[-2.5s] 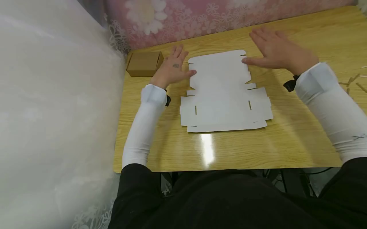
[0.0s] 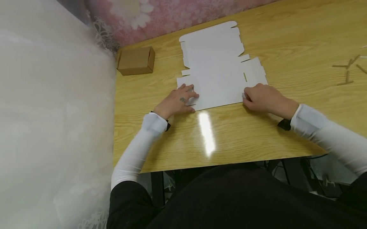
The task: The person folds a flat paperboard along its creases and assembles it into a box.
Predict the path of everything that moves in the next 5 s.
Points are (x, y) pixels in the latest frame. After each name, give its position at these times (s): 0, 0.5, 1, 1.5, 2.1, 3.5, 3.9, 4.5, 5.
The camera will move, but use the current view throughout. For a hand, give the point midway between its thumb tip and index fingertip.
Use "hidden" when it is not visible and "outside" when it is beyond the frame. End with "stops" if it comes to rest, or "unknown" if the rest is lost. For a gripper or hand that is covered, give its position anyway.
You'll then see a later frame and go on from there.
left hand: (199, 105) (194, 104) (203, 103) (204, 100) (199, 96) (203, 102) (202, 103) (203, 92) (203, 110)
right hand: (252, 101) (249, 99) (250, 99) (248, 100) (245, 78) (234, 87) (233, 89) (259, 68) (250, 97)

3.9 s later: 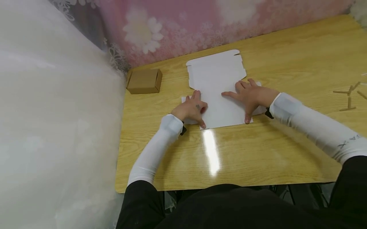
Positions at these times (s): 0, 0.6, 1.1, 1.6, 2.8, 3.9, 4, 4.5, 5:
left hand: (206, 121) (206, 111) (206, 127) (207, 116) (204, 123) (205, 118) (205, 118) (204, 120) (203, 111)
right hand: (236, 108) (260, 90) (252, 117) (251, 108) (256, 110) (255, 107) (255, 105) (255, 106) (251, 96)

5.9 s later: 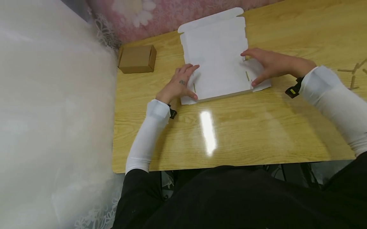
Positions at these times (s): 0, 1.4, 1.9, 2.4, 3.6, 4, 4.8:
right hand: (248, 71) (248, 80) (244, 79) (244, 77) (231, 75) (242, 74) (249, 78)

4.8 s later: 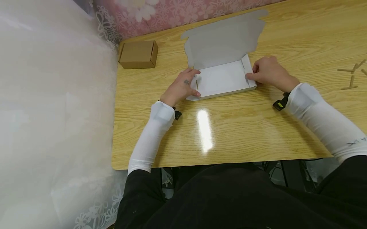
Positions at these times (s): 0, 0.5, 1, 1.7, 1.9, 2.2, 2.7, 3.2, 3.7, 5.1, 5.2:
left hand: (203, 84) (203, 87) (204, 84) (205, 86) (206, 86) (206, 86) (218, 77) (216, 74) (205, 80) (197, 84) (197, 84)

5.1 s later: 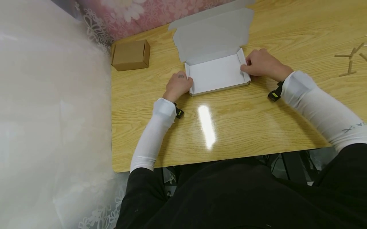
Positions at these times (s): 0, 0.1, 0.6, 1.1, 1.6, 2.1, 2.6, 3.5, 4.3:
right hand: (249, 70) (249, 70) (249, 70) (245, 67) (247, 63) (246, 63) (247, 77) (247, 80) (248, 81)

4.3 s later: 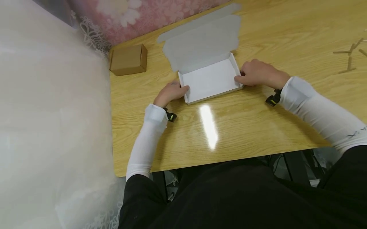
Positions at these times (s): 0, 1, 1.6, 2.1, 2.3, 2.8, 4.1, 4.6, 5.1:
white paperboard box blank: (205, 61) (205, 64) (205, 66) (205, 66) (205, 66) (205, 66) (207, 72) stops
left hand: (187, 90) (186, 101) (181, 85) (181, 85) (181, 85) (180, 79) (180, 82) (182, 79) (184, 79)
right hand: (245, 81) (245, 88) (240, 69) (239, 67) (238, 67) (240, 52) (234, 64) (236, 62) (239, 62)

